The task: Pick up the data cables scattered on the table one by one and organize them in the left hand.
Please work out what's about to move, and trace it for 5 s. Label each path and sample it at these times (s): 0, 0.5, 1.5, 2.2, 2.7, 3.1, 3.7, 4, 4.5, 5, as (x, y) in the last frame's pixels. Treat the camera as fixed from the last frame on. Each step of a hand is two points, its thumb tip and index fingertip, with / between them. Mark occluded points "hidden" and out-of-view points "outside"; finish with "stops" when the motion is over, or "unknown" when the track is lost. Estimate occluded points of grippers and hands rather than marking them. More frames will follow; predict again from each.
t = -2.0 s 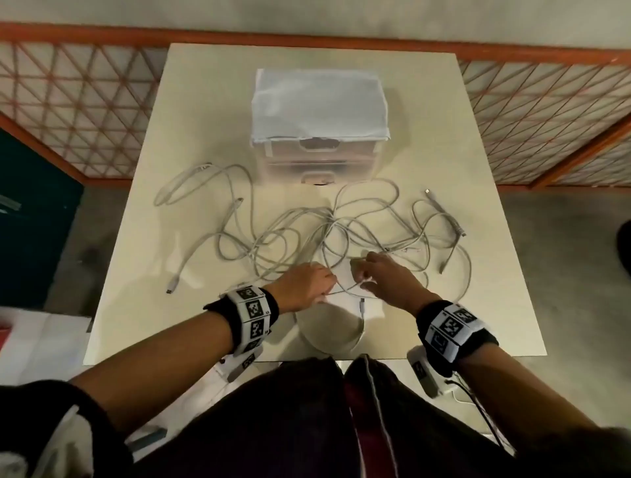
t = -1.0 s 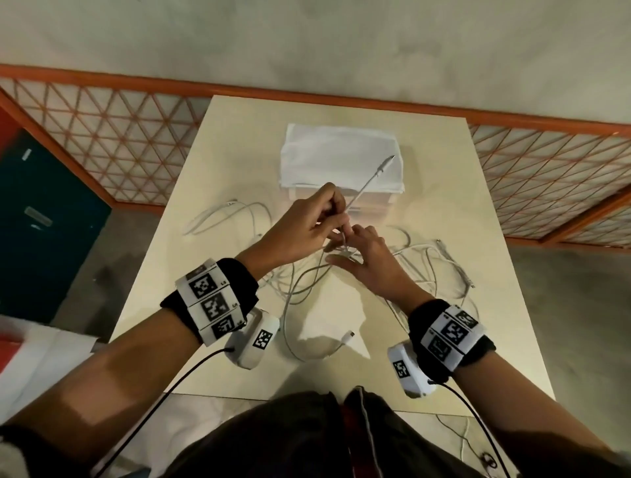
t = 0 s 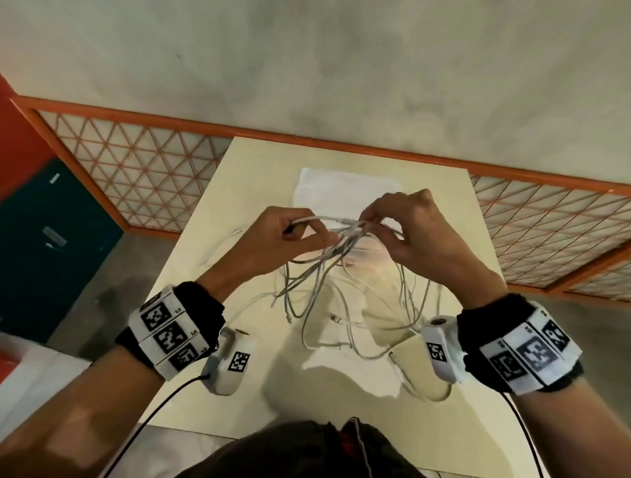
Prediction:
white data cable: (330, 235) (340, 229) (288, 229) (313, 248) (292, 206) (282, 217) (294, 234) (285, 227) (280, 245) (309, 220)
left hand: (336, 238)/(328, 238) (330, 219)/(335, 227) (231, 206)/(245, 226) (290, 215)/(296, 234) (239, 197)/(243, 212) (251, 236)/(261, 246) (263, 211)/(267, 233) (256, 213)/(261, 234) (278, 247)/(291, 257) (286, 212)/(287, 231)
right hand: (367, 223)/(362, 223) (340, 263)/(342, 264) (340, 253)/(336, 263) (332, 275)/(344, 271) (351, 250)/(357, 260) (346, 208)/(343, 219) (334, 278)/(349, 291) (350, 266)/(354, 278) (340, 257)/(341, 259) (353, 296)/(358, 303)

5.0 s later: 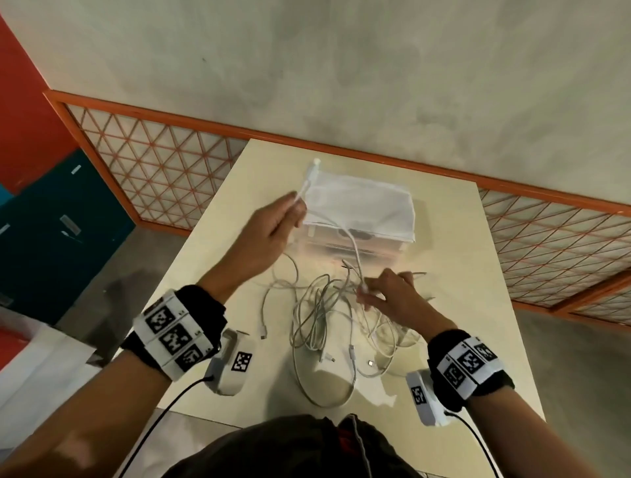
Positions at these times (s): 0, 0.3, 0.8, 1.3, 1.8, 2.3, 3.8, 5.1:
white data cable: (320, 217) (294, 238) (265, 302) (275, 285) (303, 272) (273, 252) (292, 239) (307, 205)
white data cable: hidden hidden (352, 344) (357, 328) (313, 282) (279, 272) (311, 250) (324, 218)
left hand: (300, 207)/(300, 224) (296, 236)/(292, 252) (289, 304)/(283, 319) (289, 283)/(291, 297) (312, 265)/(316, 291) (275, 184)/(280, 210) (287, 242)/(280, 249) (277, 196)/(272, 206)
right hand: (357, 295)/(362, 302) (366, 292)/(369, 297) (349, 365)/(354, 343) (347, 335)/(352, 330) (317, 242)/(323, 239) (283, 294)/(282, 303) (328, 253)/(315, 226) (338, 258)/(341, 273)

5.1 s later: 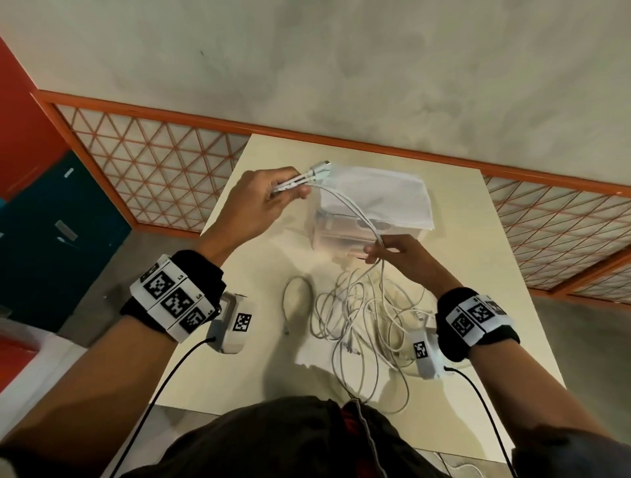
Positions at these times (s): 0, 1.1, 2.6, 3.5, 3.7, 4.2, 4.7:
white data cable: (335, 195) (347, 228) (323, 177) (329, 199) (312, 192) (265, 220) (255, 230)
white data cable: (353, 207) (359, 240) (353, 195) (359, 210) (346, 207) (299, 223) (278, 230)
left hand: (308, 186)/(302, 197) (358, 203)/(335, 206) (300, 140)/(278, 150) (316, 182)/(300, 190) (305, 173)/(285, 181) (273, 205)/(253, 210) (272, 208)/(254, 215)
right hand: (364, 248)/(368, 263) (384, 233)/(378, 237) (372, 259)/(378, 280) (381, 250)/(383, 256) (401, 262)/(393, 266) (335, 262)/(347, 279) (302, 333)/(276, 331)

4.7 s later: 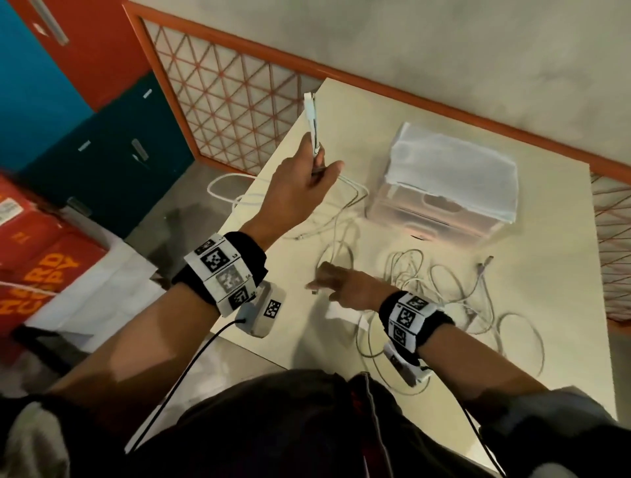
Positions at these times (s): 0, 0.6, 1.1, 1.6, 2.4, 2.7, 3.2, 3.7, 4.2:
white data cable: (315, 182) (332, 201) (367, 227) (379, 225) (351, 223) (382, 181) (389, 125) (407, 145) (406, 147)
white data cable: (340, 256) (330, 273) (370, 249) (374, 256) (386, 237) (421, 203) (430, 180) (479, 211) (460, 189)
left hand: (339, 162)/(319, 166) (353, 199)/(333, 196) (393, 190)/(404, 223) (412, 187)/(406, 216) (390, 233)/(383, 207) (396, 188)/(383, 201) (386, 97)/(375, 134) (398, 138)/(376, 165) (406, 130)/(381, 161)
right hand: (337, 297)/(312, 289) (329, 259)/(323, 266) (417, 169)/(411, 172) (428, 155)/(426, 148) (387, 236)/(400, 254) (406, 220)/(413, 222) (445, 267)/(433, 266) (560, 139)/(529, 151) (433, 279)/(471, 194)

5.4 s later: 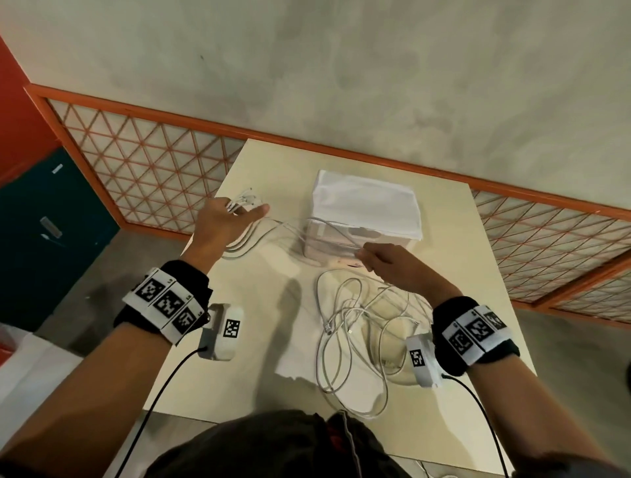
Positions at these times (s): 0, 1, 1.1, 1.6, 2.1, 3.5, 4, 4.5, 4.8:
white data cable: (281, 225) (315, 200) (314, 186) (296, 150) (312, 247) (278, 221) (257, 260) (301, 268) (316, 266)
white data cable: (330, 227) (341, 215) (343, 204) (335, 197) (348, 208) (301, 255) (277, 273) hidden hidden
white data cable: hidden hidden hidden hidden hidden (335, 369) (334, 354) (341, 314) (325, 311)
left hand: (265, 206)/(242, 221) (315, 174)/(297, 172) (310, 158)/(295, 154) (261, 124)/(244, 123) (266, 236)/(259, 227) (283, 204)/(271, 197) (281, 237)/(270, 232) (331, 227)/(321, 238) (358, 225)/(349, 228)
right hand: (357, 250)/(372, 269) (347, 249)/(356, 246) (354, 241)/(357, 234) (369, 257)/(367, 274) (400, 180)/(388, 198) (316, 300)/(318, 312) (352, 311)/(341, 313) (353, 217)/(358, 212) (356, 188)/(363, 184)

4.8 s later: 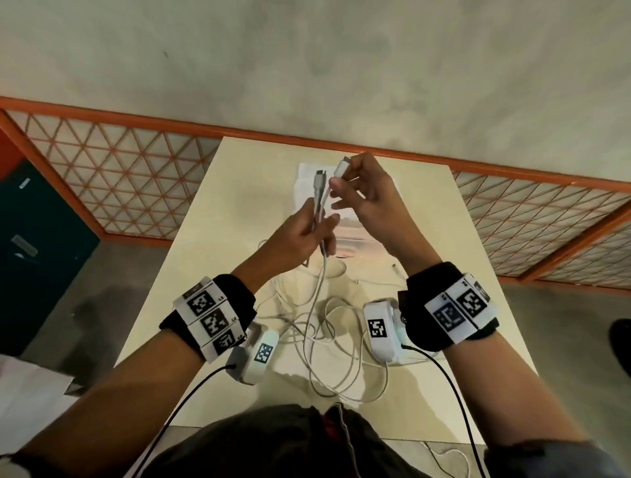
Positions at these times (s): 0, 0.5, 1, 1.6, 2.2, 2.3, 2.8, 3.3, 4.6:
white data cable: (301, 261) (264, 236) (293, 265) (251, 251) (283, 271) (273, 257) (253, 246) (247, 270) (287, 270)
white data cable: (314, 306) (321, 265) (377, 271) (324, 258) (342, 241) (339, 212) (316, 215) (285, 274) (296, 294)
white data cable: hidden (375, 330) (375, 330) (375, 330) (375, 330) (375, 330) (375, 330) (388, 336) (361, 294)
left hand: (340, 215)/(332, 220) (268, 147)/(280, 160) (342, 227)/(332, 237) (249, 170)/(258, 188) (332, 225)/(319, 247) (314, 197)/(303, 215) (267, 181)/(257, 203) (265, 221)/(249, 223) (318, 214)/(317, 234)
right hand: (334, 178)/(341, 173) (328, 275)/(332, 290) (348, 221)/(344, 237) (387, 279)/(383, 292) (356, 240)/(352, 255) (366, 262)/(364, 278) (383, 285)/(387, 299) (374, 313)/(374, 319) (318, 259)/(317, 251)

